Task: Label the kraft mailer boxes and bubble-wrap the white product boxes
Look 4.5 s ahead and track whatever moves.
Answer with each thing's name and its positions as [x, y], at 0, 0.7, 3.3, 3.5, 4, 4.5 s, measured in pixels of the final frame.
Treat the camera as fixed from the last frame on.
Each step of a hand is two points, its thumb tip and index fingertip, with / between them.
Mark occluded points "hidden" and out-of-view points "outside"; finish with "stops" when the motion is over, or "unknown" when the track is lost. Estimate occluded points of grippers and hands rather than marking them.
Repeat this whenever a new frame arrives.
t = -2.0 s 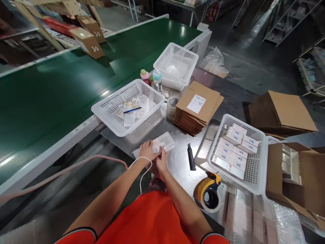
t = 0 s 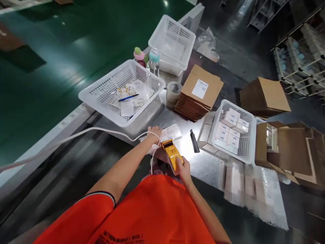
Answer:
yellow tape dispenser: [172, 155] [179, 165] [214, 166] stops
left hand: [159, 145]/[161, 130] [161, 147]/[163, 128] [139, 151]/[138, 152] unknown
right hand: [177, 156]/[176, 162] [182, 165]/[180, 171] unknown

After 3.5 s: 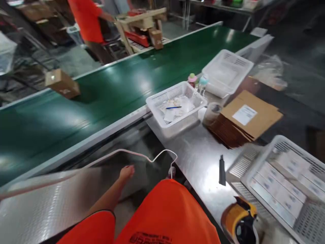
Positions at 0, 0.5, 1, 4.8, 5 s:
long bubble wrap sheet: [51, 200] [51, 200] [69, 175] [151, 163] [154, 164]

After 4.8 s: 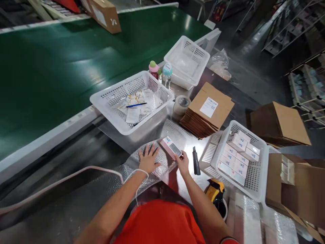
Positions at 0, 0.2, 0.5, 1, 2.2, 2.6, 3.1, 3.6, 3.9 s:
long bubble wrap sheet: [114, 186] [118, 185] [122, 181] [123, 183] [123, 183] [123, 183] [123, 183] [127, 173] [125, 176]
white product box: hidden hidden hidden hidden [239, 144] [159, 149] [161, 148] stops
right hand: [175, 153]/[177, 150] [175, 154]/[178, 150] [172, 152]/[176, 148] [171, 153]/[174, 146] [232, 148]/[232, 146] [159, 154]/[160, 151] [161, 153]/[164, 148] [184, 132]/[184, 130] [177, 136]/[176, 138]

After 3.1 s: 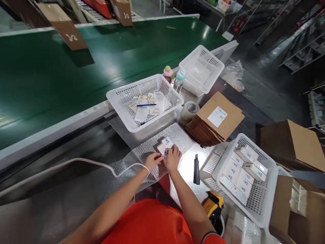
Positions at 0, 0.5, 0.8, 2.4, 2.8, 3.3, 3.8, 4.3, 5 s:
long bubble wrap sheet: [114, 183] [128, 170] [125, 173] [108, 183] [111, 188] [98, 202] [91, 203] [101, 185] [101, 183]
white product box: [170, 144] [170, 144] [170, 144] [173, 145] [171, 146] [170, 147] [162, 150] [174, 151] [177, 148]
white product box: [163, 150] [165, 152] [165, 151] [169, 148] [167, 149] [167, 150] [161, 153] [171, 153] [175, 150]
left hand: [163, 157]/[161, 157] [165, 152]/[162, 156] [165, 152]/[162, 156] [169, 149]/[169, 153] [164, 151]/[163, 153] unknown
right hand: [162, 155]/[166, 151] [188, 138]/[188, 136] [181, 141]/[180, 143] [171, 154]/[178, 145] [168, 154]/[175, 147] [170, 157]/[172, 147] [163, 163]/[166, 151] [172, 156]/[176, 145] [178, 152]/[179, 144]

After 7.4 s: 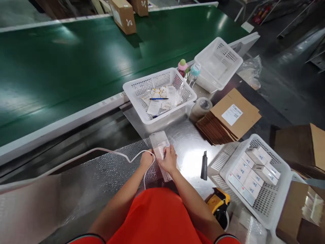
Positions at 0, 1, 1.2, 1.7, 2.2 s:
long bubble wrap sheet: [96, 186] [113, 179] [114, 177] [110, 176] [105, 176]
white product box: [164, 156] [180, 143] [180, 142] [183, 147] [183, 147]
white product box: [161, 157] [178, 145] [177, 144] [179, 149] [179, 149]
black utility knife: [204, 166] [204, 166] [204, 166] [207, 162] [164, 145]
left hand: [156, 154]/[155, 156] [163, 158]/[167, 147] [163, 162]/[168, 149] [159, 149]/[164, 140] [155, 148]/[157, 138]
right hand: [158, 159]/[163, 152] [180, 153]/[186, 142] [178, 154]/[185, 142] [206, 168]/[208, 167] [164, 153]/[165, 143]

